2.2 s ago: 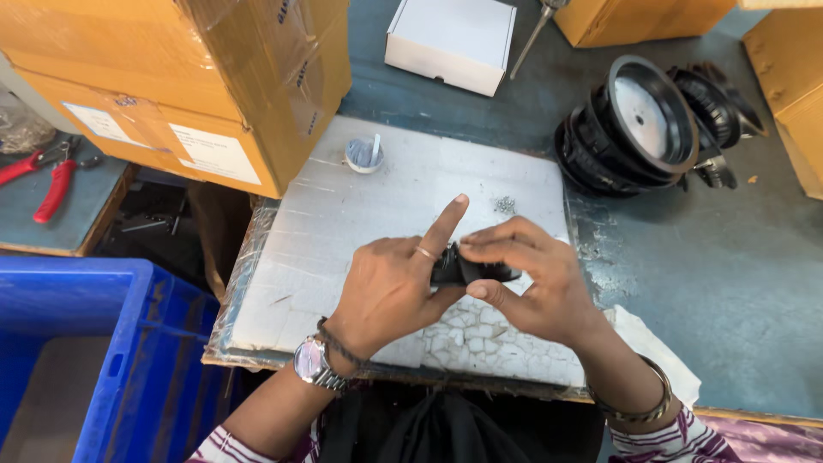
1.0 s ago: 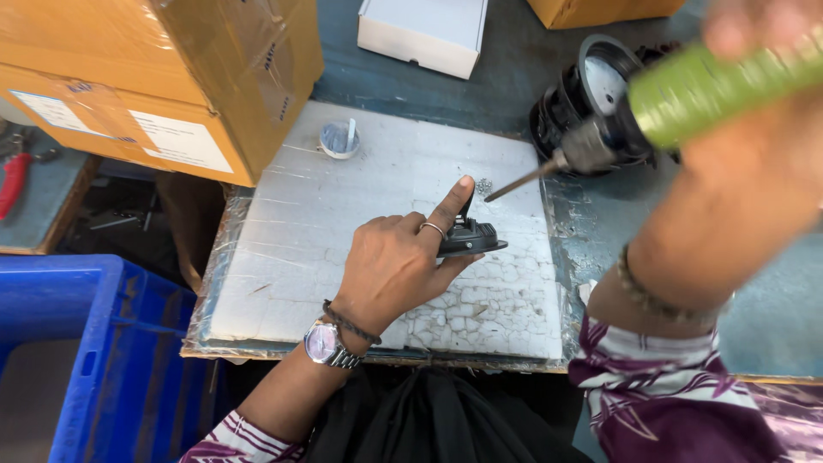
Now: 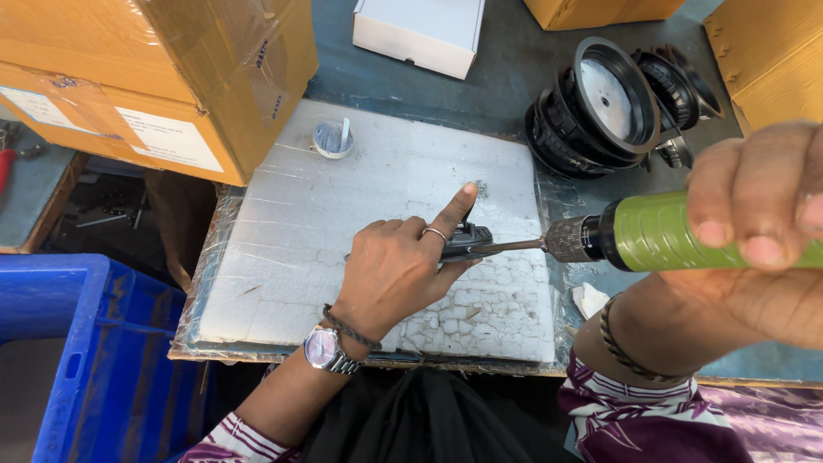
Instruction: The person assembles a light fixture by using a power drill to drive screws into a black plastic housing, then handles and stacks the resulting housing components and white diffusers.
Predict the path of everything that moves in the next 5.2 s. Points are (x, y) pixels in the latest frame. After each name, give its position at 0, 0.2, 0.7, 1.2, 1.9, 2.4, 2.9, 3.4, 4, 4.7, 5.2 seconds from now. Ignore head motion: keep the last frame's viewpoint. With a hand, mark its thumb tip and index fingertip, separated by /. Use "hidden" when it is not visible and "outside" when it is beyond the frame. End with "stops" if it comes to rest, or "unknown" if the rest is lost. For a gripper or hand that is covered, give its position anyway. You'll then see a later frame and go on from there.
green electric screwdriver: (656, 233) (657, 225) (636, 71) (448, 3) (448, 3) (448, 3) (448, 3) (646, 31) (633, 243) (667, 113) (594, 45)
black round light housing: (463, 243) (464, 245) (460, 237) (459, 236) (389, 177) (434, 254) (455, 250) (453, 252) (456, 262) stops
left hand: (474, 266)/(468, 185) (476, 263)/(471, 183) (470, 261)/(463, 179) (469, 256)/(465, 176) (335, 196)/(316, 165) (447, 275)/(433, 182) (467, 278)/(443, 193) (465, 275)/(449, 192) (466, 284)/(459, 205) stops
right hand: outside/(818, 220) outside/(812, 180) outside (529, 102)/(519, 146) (490, 178)/(474, 151) (444, 261)/(444, 239) (571, 87)/(568, 85) outside (791, 254)/(804, 243) outside/(757, 24) (547, 93)/(528, 113)

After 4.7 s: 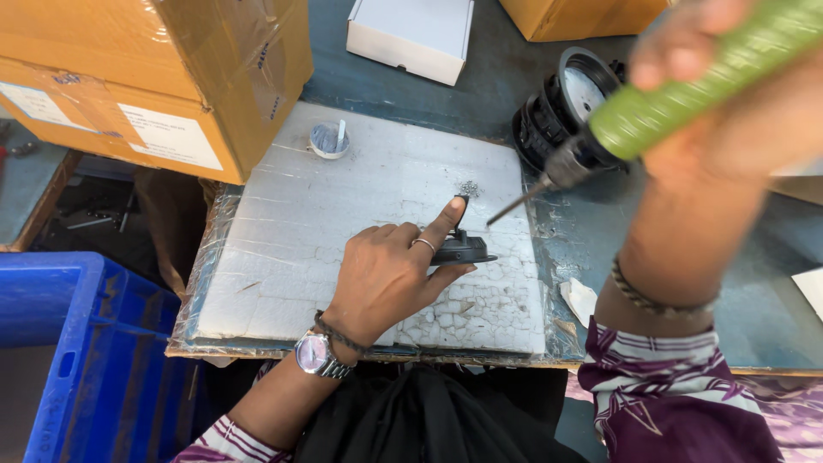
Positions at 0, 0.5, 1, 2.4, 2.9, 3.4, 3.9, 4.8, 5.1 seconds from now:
green electric screwdriver: (656, 109) (599, 49) (514, 50) stops
black round light housing: (457, 250) (465, 251) (447, 252) (421, 220) (424, 219) (421, 218) (353, 181) (364, 248) (372, 249)
white round diffuser: hidden hidden hidden hidden hidden hidden (449, 247) (439, 17) hidden
left hand: (468, 272)/(458, 197) (463, 274)/(456, 201) (452, 280)/(418, 189) (412, 255)/(391, 212) (411, 257)/(392, 215) (407, 254)/(387, 214) (336, 189)/(291, 147) (312, 241)/(295, 211) (324, 249)/(305, 212)
right hand: outside/(732, 31) (541, 96)/(523, 115) (510, 136)/(492, 166) (458, 251)/(466, 228) (461, 246)/(460, 234) (461, 248)/(467, 236) (515, 245)/(513, 240) (505, 80)/(526, 58) (286, 46)/outside

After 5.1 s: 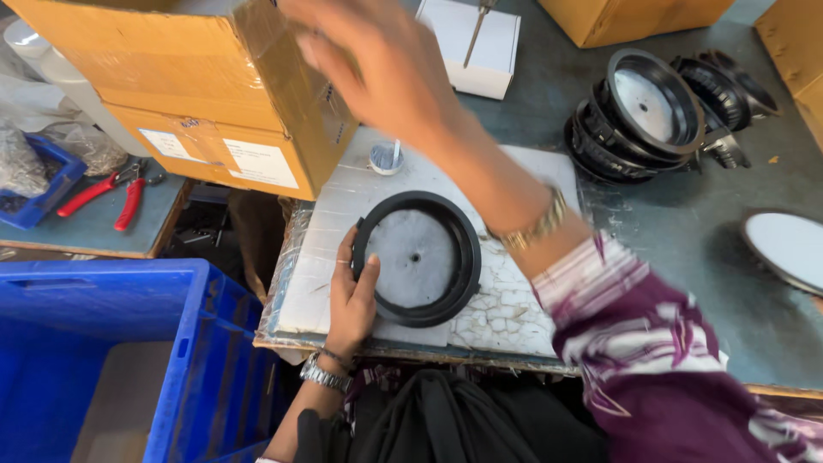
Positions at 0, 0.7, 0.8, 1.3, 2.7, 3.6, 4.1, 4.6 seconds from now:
green electric screwdriver: (481, 15) (481, 15) (481, 15) (481, 15) (481, 15) (481, 15) (481, 15) (668, 74)
black round light housing: (415, 258) (693, 119) (710, 93) (657, 94) (617, 81) stops
black round light housing: (791, 253) (791, 253) (791, 253) (791, 253) (764, 221) (486, 254) (500, 253) (494, 243)
white round diffuser: (791, 248) (791, 248) (791, 248) (791, 248) (764, 221) hidden hidden hidden
left hand: (374, 259)/(358, 228) (412, 285)/(417, 263) (414, 285)/(419, 265) (433, 295)/(429, 276) (404, 296)/(402, 266) (498, 287)/(481, 192) (514, 281)/(496, 196) (507, 271)/(493, 189)
right hand: (335, 94)/(322, 46) (748, 128)/(740, 98) (758, 104)/(755, 79) (708, 104)/(701, 104) outside (493, 204)/(496, 234) unknown

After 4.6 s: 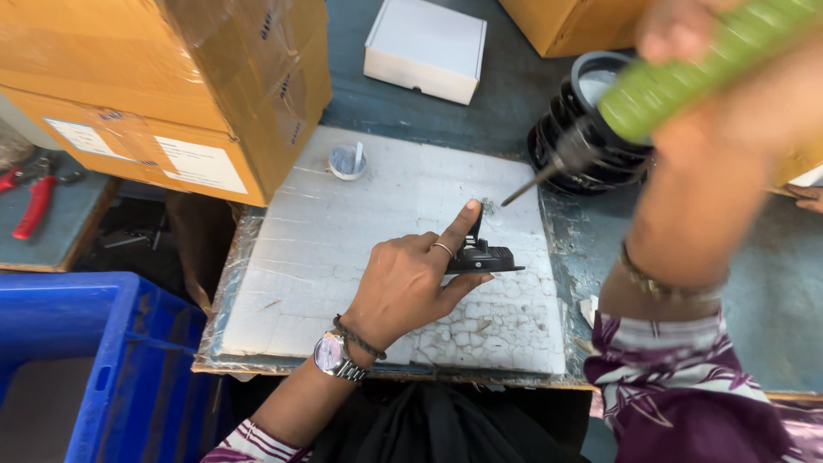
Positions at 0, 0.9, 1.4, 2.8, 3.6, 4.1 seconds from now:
green electric screwdriver: (656, 93) (654, 260) (668, 176) (523, 28) stops
black round light housing: (476, 258) (477, 265) (481, 261) (461, 251) (437, 247) (416, 226)
left hand: (483, 281)/(471, 198) (489, 295)/(484, 212) (488, 286)/(484, 206) (468, 273)/(440, 200) (464, 279)/(437, 236) (424, 247)/(393, 220)
right hand: outside (733, 287)/(758, 290) outside/(773, 160) (510, 157)/(490, 192) (516, 254)/(508, 240) (466, 256)/(461, 220)

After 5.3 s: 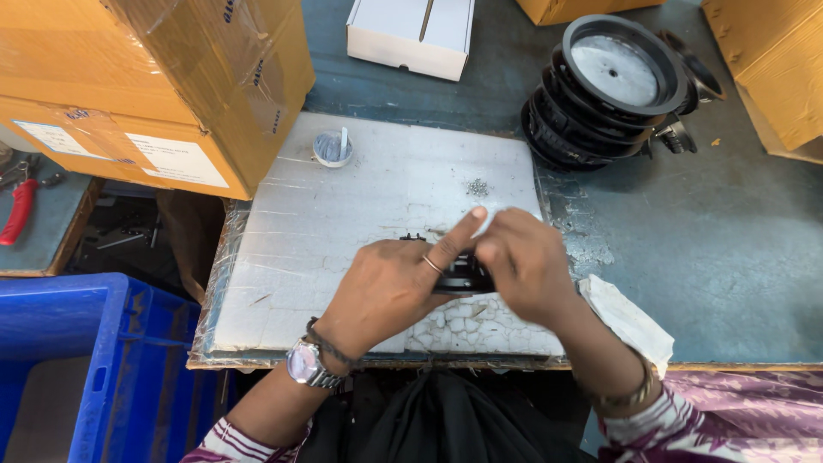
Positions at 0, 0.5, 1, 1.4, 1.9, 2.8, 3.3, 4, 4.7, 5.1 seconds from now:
green electric screwdriver: (427, 15) (500, 3) (666, 88) (647, 224) (611, 233) (603, 47) outside stops
black round light housing: (457, 270) (466, 259) (467, 248) (470, 251) (477, 250) (459, 245) (459, 244) (397, 228) (396, 213) (408, 225)
left hand: (462, 298)/(469, 208) (463, 287)/(454, 202) (466, 274)/(453, 192) (469, 277)/(461, 195) (474, 276)/(463, 197) (463, 268)/(455, 191) (466, 269)/(456, 191) (420, 279)/(405, 214) (396, 253)/(378, 215) (415, 269)/(392, 228)
right hand: (480, 245)/(481, 250) outside outside outside/(798, 199) (815, 173)/(762, 205) (551, 89)/(548, 84) (518, 144)/(512, 176) (521, 209)/(501, 225) (460, 247)/(476, 217) (463, 249)/(477, 227)

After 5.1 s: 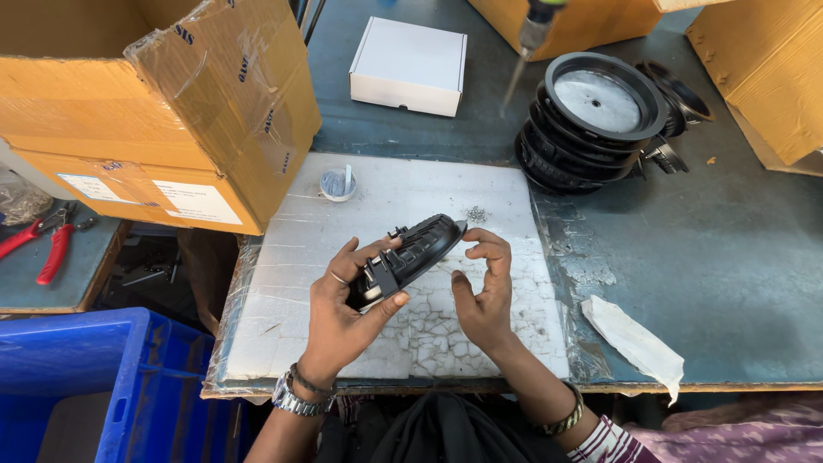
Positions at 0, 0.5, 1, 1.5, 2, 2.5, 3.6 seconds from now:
black round light housing: (409, 257) (337, 239) (368, 273) (431, 303) (764, 113) (613, 86) (593, 93)
white round diffuser: hidden (426, 293) (130, 51) hidden hidden hidden hidden
black light fixture with white diffuser: hidden hidden hidden hidden hidden (770, 255) (690, 233)
left hand: (410, 297)/(387, 260) (271, 247)/(295, 236) (331, 275)/(313, 245) (335, 280)/(343, 253) (371, 293)/(378, 277) (376, 292)/(381, 280) (377, 295)/(382, 283)
right hand: (458, 277)/(468, 256) (449, 271)/(435, 255) unknown

